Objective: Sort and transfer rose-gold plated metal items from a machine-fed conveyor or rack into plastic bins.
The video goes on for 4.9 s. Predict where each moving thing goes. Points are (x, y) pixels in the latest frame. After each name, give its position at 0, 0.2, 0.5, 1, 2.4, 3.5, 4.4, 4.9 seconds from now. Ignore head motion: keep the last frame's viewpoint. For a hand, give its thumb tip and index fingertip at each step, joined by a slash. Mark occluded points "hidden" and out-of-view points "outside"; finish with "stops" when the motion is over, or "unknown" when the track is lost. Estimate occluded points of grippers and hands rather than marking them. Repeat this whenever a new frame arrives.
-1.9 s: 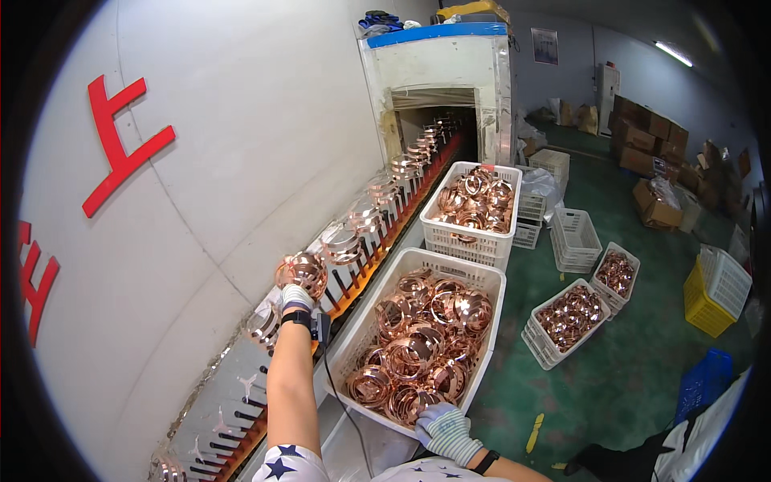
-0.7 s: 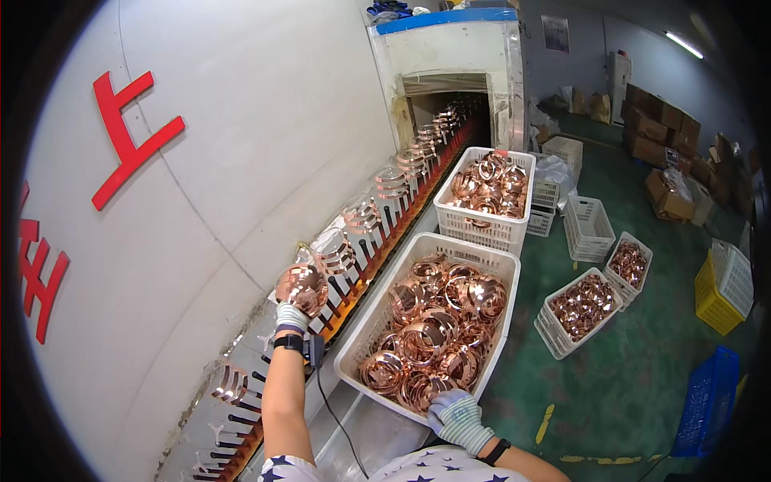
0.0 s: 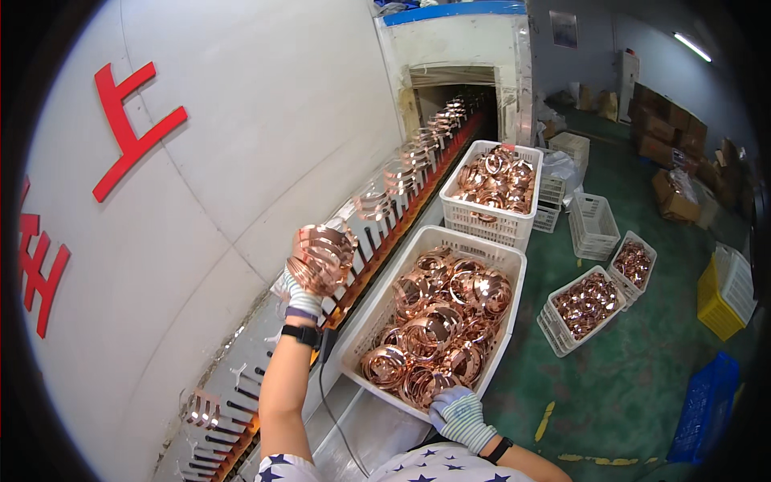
stack of rose-gold rings: (322, 258) (313, 249) (326, 268) (384, 229) (400, 361) stops
stack of rose-gold rings: hidden hidden hidden hidden hidden hidden (304, 278) (323, 260)
left hand: (348, 256)/(340, 234) (297, 232)/(311, 225) (305, 256)/(321, 253) (334, 220)/(359, 210) (386, 358)/(383, 323) (385, 361)/(375, 347) (292, 284)/(279, 263) (306, 254)/(302, 253)
right hand: (436, 413)/(440, 409) (428, 419)/(432, 414) (434, 415)/(439, 412) (433, 418)/(439, 413) (447, 402)/(448, 396) (439, 410)/(441, 404) stops

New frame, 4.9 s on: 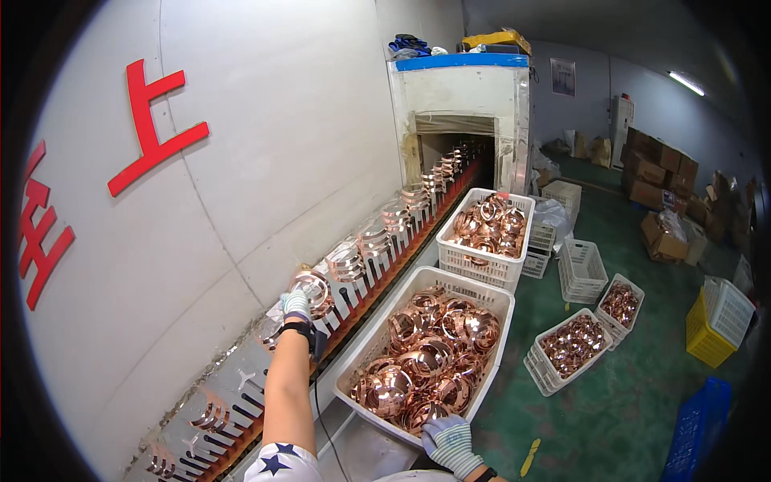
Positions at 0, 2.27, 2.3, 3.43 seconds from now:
stack of rose-gold rings: (310, 293) (339, 267) (341, 271) (310, 289)
left hand: (294, 286)/(290, 285) (325, 264)/(327, 269) (330, 264)/(333, 272) (295, 289)/(293, 287)

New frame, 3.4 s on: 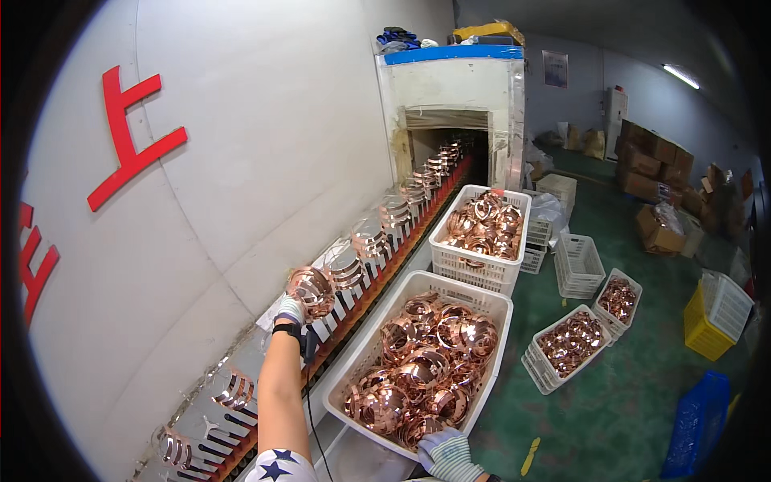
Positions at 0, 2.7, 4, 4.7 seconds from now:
stack of rose-gold rings: (311, 293) (402, 312) (387, 247) (337, 279)
left hand: (295, 293)/(293, 291) (380, 290)/(385, 276) (346, 248)/(351, 255) (333, 288)/(331, 285)

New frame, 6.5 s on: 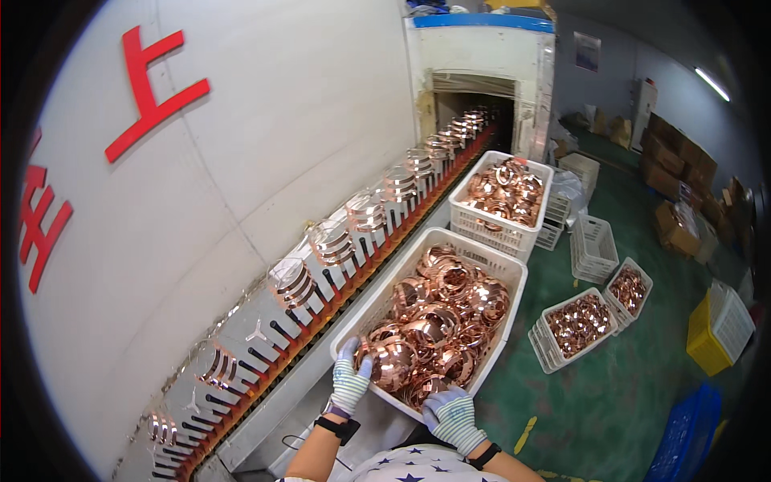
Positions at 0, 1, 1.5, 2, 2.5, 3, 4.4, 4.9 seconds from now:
stack of rose-gold rings: hidden (289, 282) (314, 244) (311, 257) (347, 225) (340, 242) (400, 285) (393, 359)
left hand: (371, 358)/(360, 340) (286, 286)/(274, 268) (300, 236)/(296, 235) (294, 250)/(283, 241) (341, 218)/(337, 226) (326, 235)/(318, 225) (385, 266)/(390, 261) (379, 354)/(378, 336)

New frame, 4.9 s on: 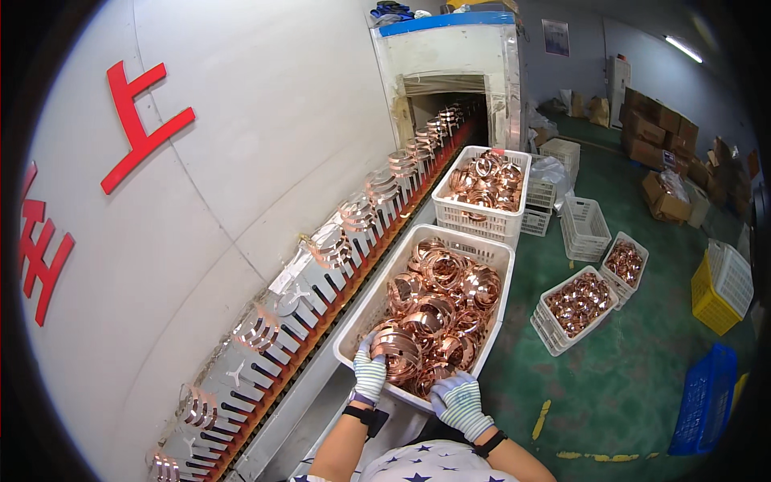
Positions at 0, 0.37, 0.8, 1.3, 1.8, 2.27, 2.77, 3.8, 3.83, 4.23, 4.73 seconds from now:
stack of rose-gold rings: (394, 351) (380, 298) (326, 248) (343, 234) (354, 227) (358, 218) (367, 199) (443, 355) stops
left hand: (380, 348)/(378, 331) (369, 289)/(369, 284) (314, 244)/(317, 251) (328, 228)/(324, 216) (343, 224)/(350, 231) (340, 218)/(334, 205) (350, 200)/(346, 207) (426, 344)/(422, 311) (425, 349)/(423, 317) (416, 384)/(416, 367) (418, 385)/(422, 374)
right hand: (434, 397)/(436, 393) (440, 393)/(442, 388) (434, 400)/(438, 397) (434, 400)/(438, 396) (436, 406)/(438, 397) (462, 393)/(446, 394) (434, 409)/(437, 400) (471, 388)/(480, 369) (470, 388)/(483, 366) (438, 393)/(447, 364) (436, 393)/(446, 367)

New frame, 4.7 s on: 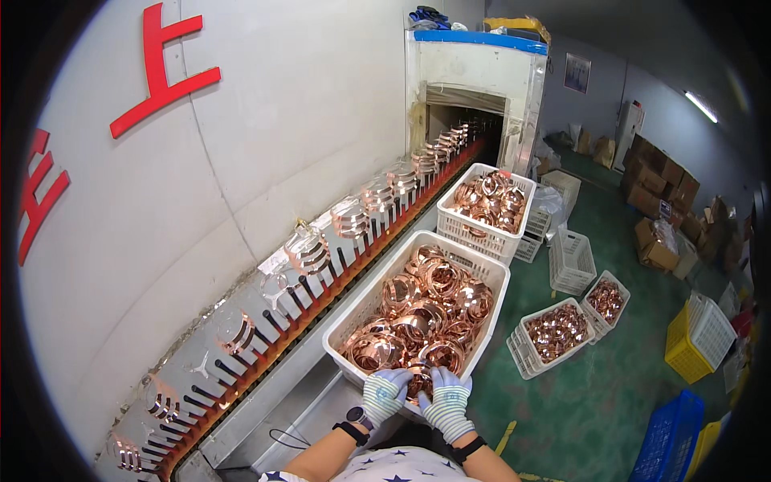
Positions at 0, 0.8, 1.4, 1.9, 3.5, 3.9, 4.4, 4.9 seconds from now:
small bunch of rose-gold rings: hidden hidden (299, 259) (335, 164) (309, 231) (392, 248) (363, 244) (356, 205)
left hand: (405, 385)/(411, 375) (417, 380)/(419, 374) (421, 381)/(419, 372) (416, 371)/(417, 366) (407, 378)/(412, 371) (406, 376)/(411, 370) (406, 382)/(408, 374) (404, 387)/(406, 380)
right hand: (420, 395)/(434, 371) (353, 267)/(366, 254) (299, 243)/(300, 246) (341, 164)/(342, 167) (318, 216)/(316, 205) (395, 229)/(390, 219) (371, 226)/(361, 214) (359, 191)/(357, 190)

